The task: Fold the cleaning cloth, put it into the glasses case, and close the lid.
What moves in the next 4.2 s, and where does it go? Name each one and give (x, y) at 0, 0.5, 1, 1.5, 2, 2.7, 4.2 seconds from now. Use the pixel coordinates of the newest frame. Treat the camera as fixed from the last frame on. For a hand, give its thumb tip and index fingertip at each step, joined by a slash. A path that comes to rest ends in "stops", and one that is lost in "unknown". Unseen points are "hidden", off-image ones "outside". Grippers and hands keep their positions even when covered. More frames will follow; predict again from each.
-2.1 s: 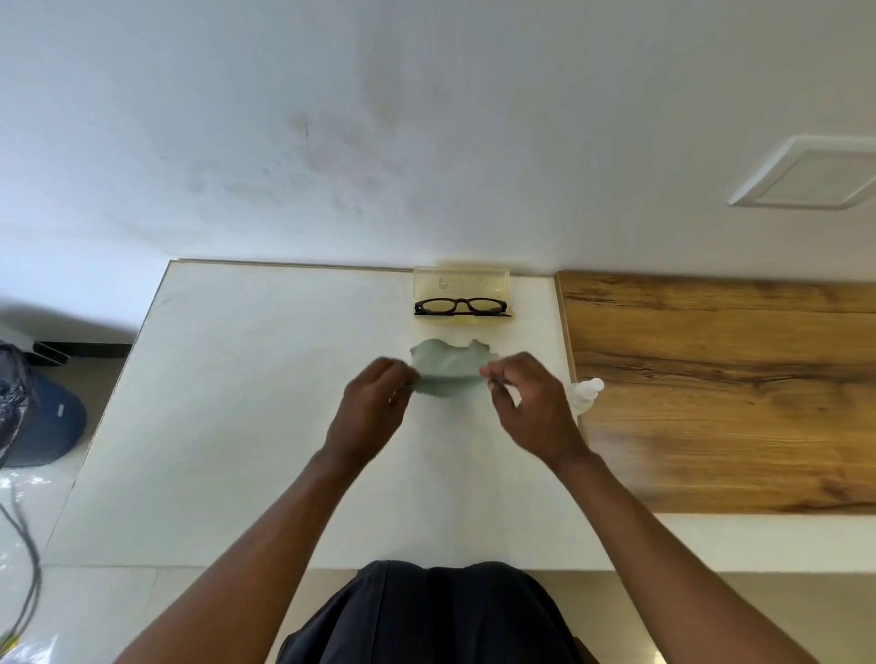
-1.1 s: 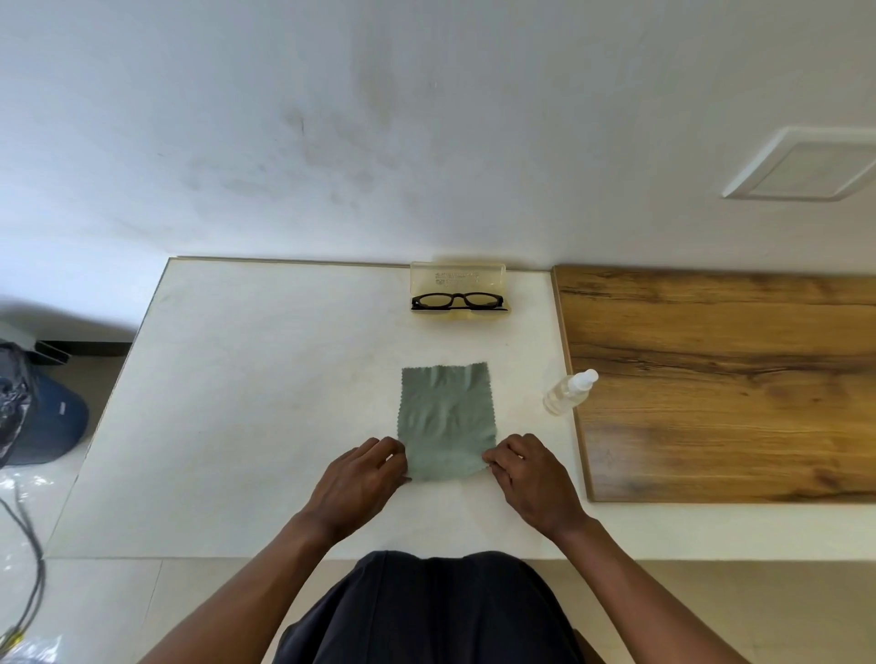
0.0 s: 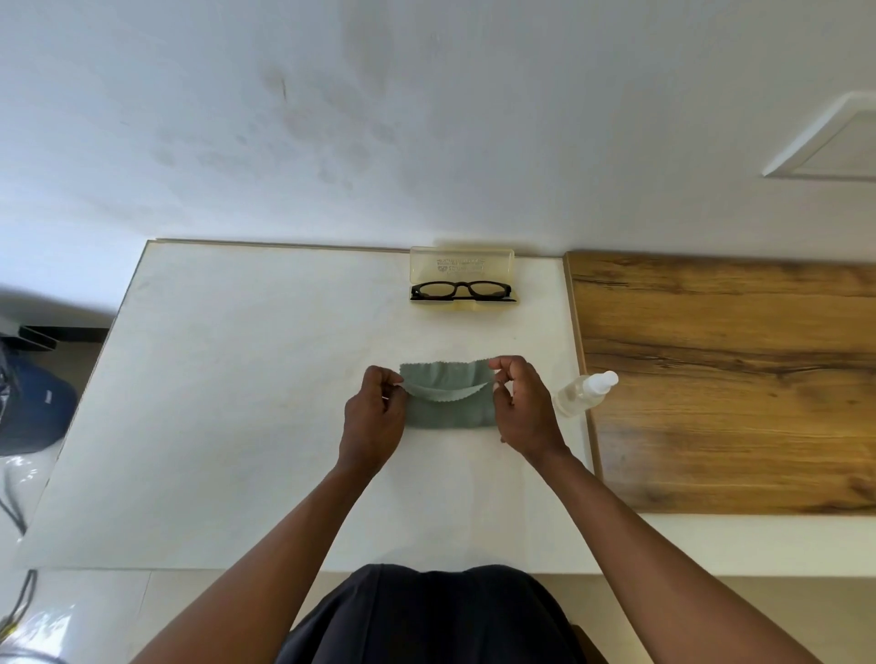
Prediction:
left hand: (393, 387)/(396, 385) (391, 365)/(389, 373) (395, 364)/(386, 374) (389, 371)/(379, 380) (392, 370)/(389, 366) (392, 362)/(390, 354) (384, 424)/(400, 426)
right hand: (502, 383)/(491, 363) (498, 365)/(494, 346) (505, 368)/(506, 359) (487, 393)/(483, 370) (501, 368)/(499, 353) (503, 361)/(504, 361) (489, 430)/(480, 424)

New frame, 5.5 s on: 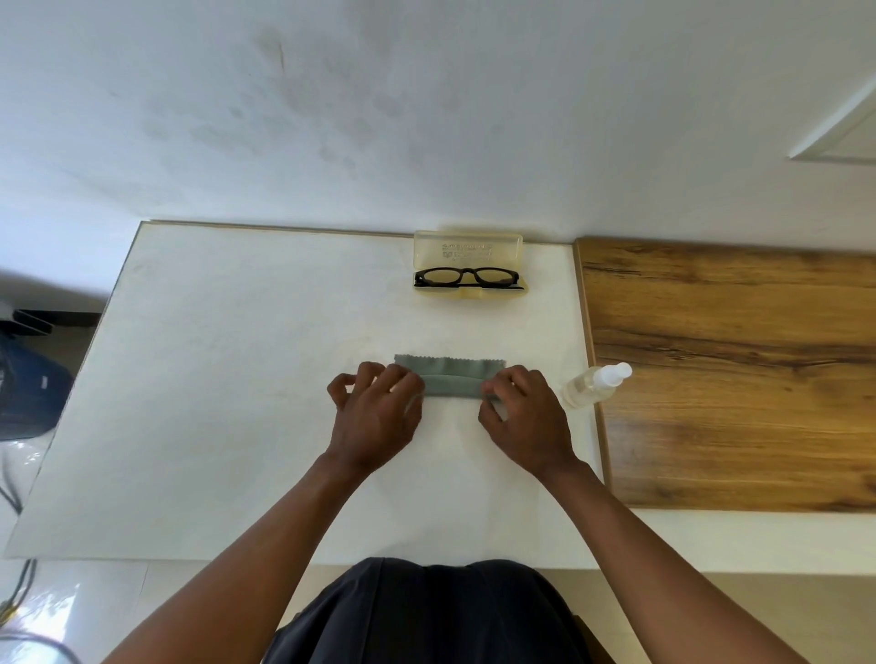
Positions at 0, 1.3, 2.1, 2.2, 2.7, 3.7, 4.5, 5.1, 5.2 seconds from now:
green cleaning cloth: (450, 376) (451, 369) (449, 370) (450, 371) (460, 372) (475, 370) (475, 368) (465, 337) (464, 335)
left hand: (406, 401)/(412, 395) (399, 355)/(397, 354) (406, 363)/(399, 372) (405, 365)/(401, 369) (448, 352)/(425, 346) (455, 359)/(439, 372) (455, 358)/(445, 378) (450, 326)/(432, 328) (447, 323)/(430, 324)
right hand: (489, 402)/(489, 390) (494, 363)/(494, 361) (491, 420)/(469, 366) (485, 423)/(461, 367) (478, 354)/(467, 347) (500, 359)/(505, 345) (504, 348)/(507, 358) (476, 315)/(470, 336) (476, 312)/(475, 325)

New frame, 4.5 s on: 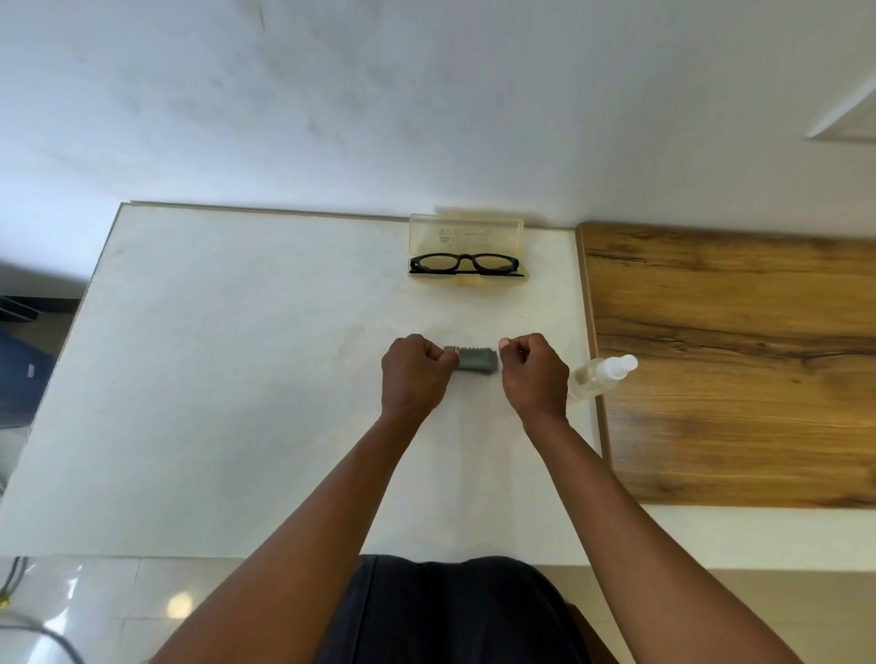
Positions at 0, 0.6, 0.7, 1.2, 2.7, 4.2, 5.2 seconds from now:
green cleaning cloth: (472, 359) (462, 327) (461, 324) (460, 275) (470, 273) hidden hidden
translucent yellow glasses case: (467, 252) (467, 252) (467, 252) (467, 252) (466, 261) (459, 279) (459, 279)
left hand: (452, 348)/(441, 369) (446, 315)/(428, 317) (444, 312)/(425, 312) (440, 264)/(427, 257) (447, 263)/(447, 257) (403, 295)/(413, 273) (426, 294)/(434, 246)
right hand: (503, 338)/(506, 349) (474, 304)/(468, 325) (474, 300)/(473, 314) (473, 263)/(480, 256) (508, 235)/(513, 224) (491, 298)/(487, 279) (489, 296)/(490, 255)

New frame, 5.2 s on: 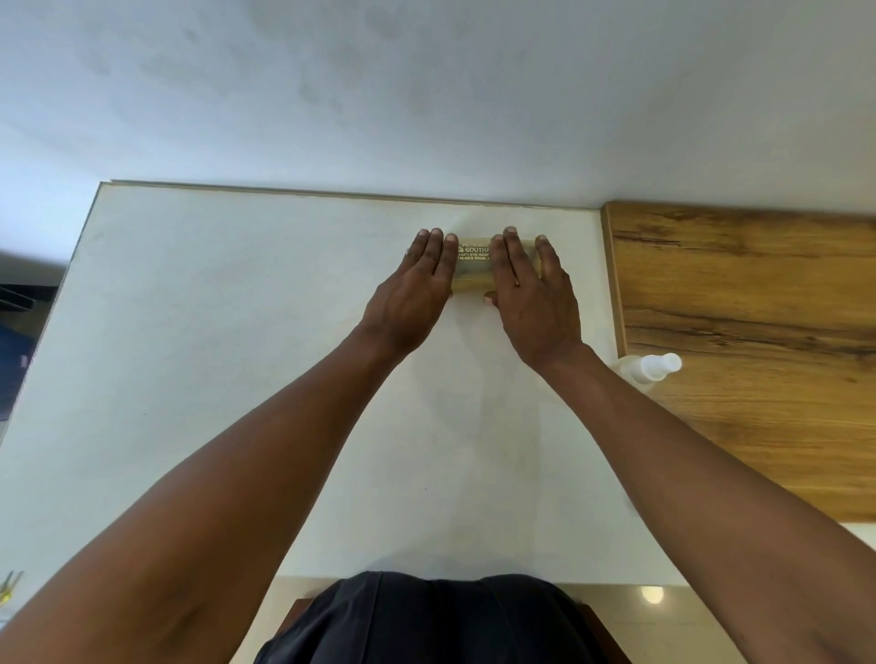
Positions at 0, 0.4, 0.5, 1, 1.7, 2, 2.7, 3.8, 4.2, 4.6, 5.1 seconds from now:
translucent yellow glasses case: (474, 266) (474, 265) (473, 262) (479, 266) (467, 317) (463, 351) (464, 360) stops
small clear spray bottle: (641, 372) (641, 372) (641, 372) (641, 372) (641, 372) (641, 372) (641, 372) (636, 380) (626, 363) (585, 346) (577, 349)
left hand: (437, 282)/(445, 227) (439, 278)/(444, 227) (445, 281)/(446, 228) (442, 258)/(430, 269) (418, 305)/(416, 307) (411, 336)/(388, 328) (407, 345)/(392, 340) (624, 384)/(615, 345) (605, 369)/(597, 335) (569, 355)/(560, 327) (560, 358)/(553, 329)
right hand: (506, 284)/(508, 238) (502, 283)/(507, 243) (490, 275)/(502, 241) (508, 256)/(544, 244) (528, 298)/(531, 302) (523, 331)/(529, 339) (525, 339)/(536, 341) (649, 392)/(660, 367) (625, 372)/(630, 339) (590, 355)/(594, 321) (582, 358)/(586, 324)

